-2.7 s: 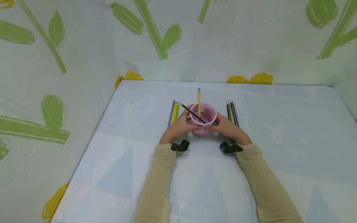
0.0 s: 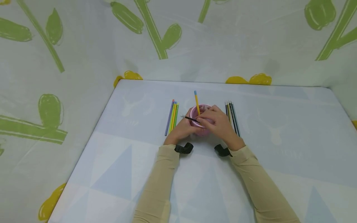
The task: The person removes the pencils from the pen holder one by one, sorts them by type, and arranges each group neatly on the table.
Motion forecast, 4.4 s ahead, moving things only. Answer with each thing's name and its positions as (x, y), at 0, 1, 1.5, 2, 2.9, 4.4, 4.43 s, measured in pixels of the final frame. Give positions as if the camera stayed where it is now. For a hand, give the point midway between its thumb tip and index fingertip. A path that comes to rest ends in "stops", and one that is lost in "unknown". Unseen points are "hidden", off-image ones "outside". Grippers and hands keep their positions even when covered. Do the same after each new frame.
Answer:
black striped pencil: (194, 120) (216, 106) (231, 102) (248, 97) (244, 109) (240, 120) (240, 120)
right hand: (197, 120) (212, 107) (231, 97) (248, 93) (242, 103) (238, 109) (238, 110)

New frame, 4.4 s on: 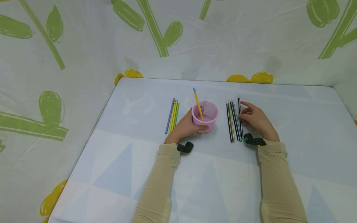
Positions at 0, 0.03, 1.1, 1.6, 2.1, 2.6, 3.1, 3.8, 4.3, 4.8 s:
right hand: (239, 108) (239, 108) (239, 109) (240, 106) (233, 103) (223, 100) (209, 106) (200, 111) (205, 111) (201, 116)

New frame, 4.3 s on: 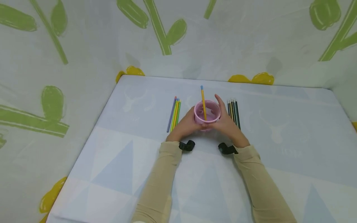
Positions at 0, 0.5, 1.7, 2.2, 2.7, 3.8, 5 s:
yellow pencil with blue eraser: (204, 103) (204, 103) (204, 103) (200, 106) (197, 107) stops
left hand: (206, 115) (205, 117) (202, 105) (200, 104) (198, 105) (196, 105) (190, 102)
right hand: (208, 110) (203, 115) stops

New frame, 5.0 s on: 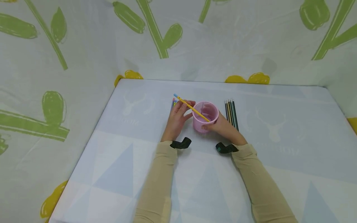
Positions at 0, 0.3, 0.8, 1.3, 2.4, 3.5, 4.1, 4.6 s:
yellow pencil with blue eraser: (192, 108) (192, 108) (191, 108) (191, 108) (191, 106) (195, 107) (180, 101) (160, 110)
left hand: (187, 104) (187, 104) (186, 103) (187, 103) (189, 102) (194, 105) (176, 96) (156, 99)

